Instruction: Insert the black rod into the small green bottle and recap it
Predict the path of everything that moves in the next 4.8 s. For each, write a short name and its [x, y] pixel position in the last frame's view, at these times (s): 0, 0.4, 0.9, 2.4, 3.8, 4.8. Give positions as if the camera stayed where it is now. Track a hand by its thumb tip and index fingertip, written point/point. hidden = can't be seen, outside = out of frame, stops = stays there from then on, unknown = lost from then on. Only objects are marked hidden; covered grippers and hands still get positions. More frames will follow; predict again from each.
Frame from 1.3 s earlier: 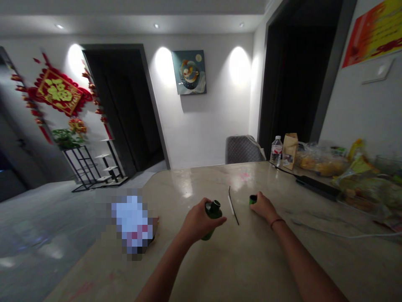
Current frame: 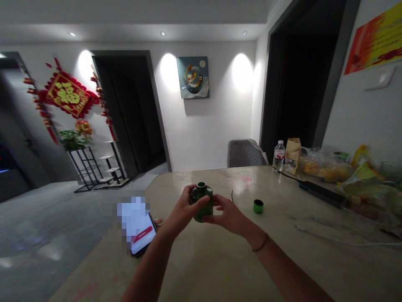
small dark green glass bottle: [202, 204] [213, 212] [222, 213] stops
short white wick stick: hidden hidden hidden [231, 207] [226, 186] [217, 202]
left hand: [207, 197]/[200, 187] [217, 213]/[212, 197] [221, 220]/[218, 205] [220, 224]/[213, 205] stops
right hand: [202, 221]/[204, 202] [213, 226]/[213, 210] [226, 227]/[222, 213] [236, 214]/[237, 213] [234, 180]/[232, 176] [218, 198]/[215, 199]

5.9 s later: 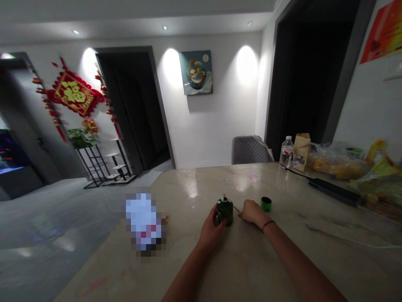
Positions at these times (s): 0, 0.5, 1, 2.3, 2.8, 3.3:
thin black rod: [237, 210] [240, 191] [240, 169] [234, 186] [233, 186] [231, 185]
left hand: [225, 222]/[219, 203] [226, 222]/[221, 204] [225, 222]/[221, 204] [225, 220]/[221, 203] [219, 219]/[221, 204] [216, 228]/[216, 210]
right hand: [241, 214]/[243, 211] [240, 196]/[235, 190] [234, 180]/[234, 179] [227, 210]/[226, 197] [227, 225]/[224, 206] [226, 226]/[223, 206]

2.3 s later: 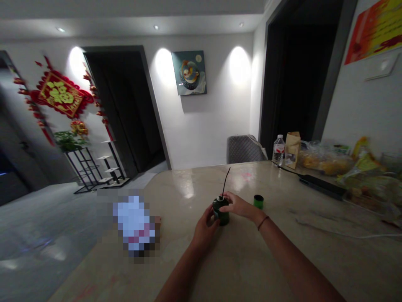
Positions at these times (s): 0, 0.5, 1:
left hand: [219, 220]/[215, 203] [213, 220]/[214, 204] [210, 228]/[210, 210]
right hand: [220, 210]/[219, 197] [221, 225]/[218, 206] [219, 226]/[217, 206]

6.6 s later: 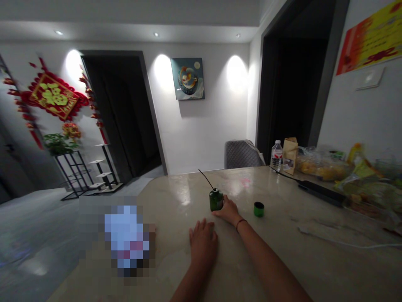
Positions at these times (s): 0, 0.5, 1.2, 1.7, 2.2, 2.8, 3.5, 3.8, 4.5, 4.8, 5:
left hand: [212, 234]/[212, 225] [211, 234]/[213, 225] [212, 235]/[213, 225] [212, 235]/[213, 226] [211, 236]/[212, 225] [206, 231]/[203, 210] [208, 233]/[208, 210] [207, 232]/[208, 210] [206, 234]/[207, 239] stops
right hand: [214, 213]/[220, 198] [213, 213]/[221, 201] [215, 210]/[221, 199] [215, 205]/[218, 194] [219, 209]/[229, 192] [239, 218]/[237, 197] [239, 223]/[231, 200] [241, 225]/[223, 211] [231, 206]/[230, 208] [218, 187]/[216, 184] [215, 185]/[215, 184]

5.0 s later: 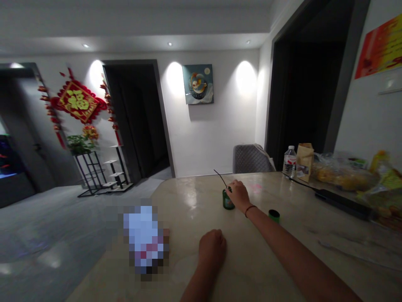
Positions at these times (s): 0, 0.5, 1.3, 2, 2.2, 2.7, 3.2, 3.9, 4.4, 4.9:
small dark green glass bottle: [228, 200] [228, 200] [228, 200] [228, 200] [228, 200] [228, 200] [229, 200] [229, 233] stops
shiny green bottle cap: [274, 216] [274, 216] [274, 216] [239, 189] [231, 180] [228, 185] [228, 186] [230, 216] stops
thin black rod: [222, 179] [227, 176] [267, 244] [269, 249] stops
short white wick stick: hidden [227, 187] [258, 223] stops
left hand: [220, 238]/[222, 243] [220, 239]/[221, 244] [220, 239]/[221, 244] [220, 238]/[221, 244] [220, 238]/[221, 244] [220, 239]/[221, 244] [220, 238]/[221, 243] [236, 248]/[230, 234] stops
right hand: [228, 189]/[228, 187] [228, 182]/[228, 185] [264, 235]/[261, 239] [241, 191]/[244, 188] [230, 180]/[233, 180] [227, 187]/[229, 184] [227, 201]/[230, 187] [235, 243]/[226, 215] [227, 229]/[230, 202] [256, 219]/[249, 214]

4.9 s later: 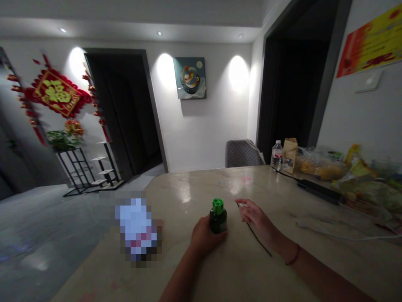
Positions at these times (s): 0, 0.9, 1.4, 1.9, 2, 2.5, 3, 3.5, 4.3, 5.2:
small dark green glass bottle: [218, 221] [220, 216] [223, 205] stops
shiny green bottle cap: [217, 206] [220, 201] [222, 192] stops
thin black rod: [253, 232] [253, 232] [253, 232] [253, 230] [249, 224] [242, 210] [246, 205] [246, 205] [246, 205] hidden
short white wick stick: [242, 206] hidden hidden [244, 210] [242, 206] [233, 198] [236, 200] [236, 200] [236, 200] hidden
left hand: [224, 234]/[217, 221] [223, 230]/[217, 218] [211, 225]/[217, 215] [216, 222]/[218, 218] [219, 224]/[219, 215] [220, 225]/[217, 211] [213, 219]/[212, 230] [213, 221]/[211, 234] [221, 210]/[212, 230] [204, 208]/[207, 206]
right hand: [240, 206]/[235, 203] [232, 221]/[231, 207] [225, 211]/[227, 196] [249, 219]/[246, 212] [247, 216]/[244, 210] [237, 203]/[238, 200] [247, 207]/[248, 211] [249, 208]/[250, 213] [235, 210]/[248, 217] [230, 192]/[233, 193]

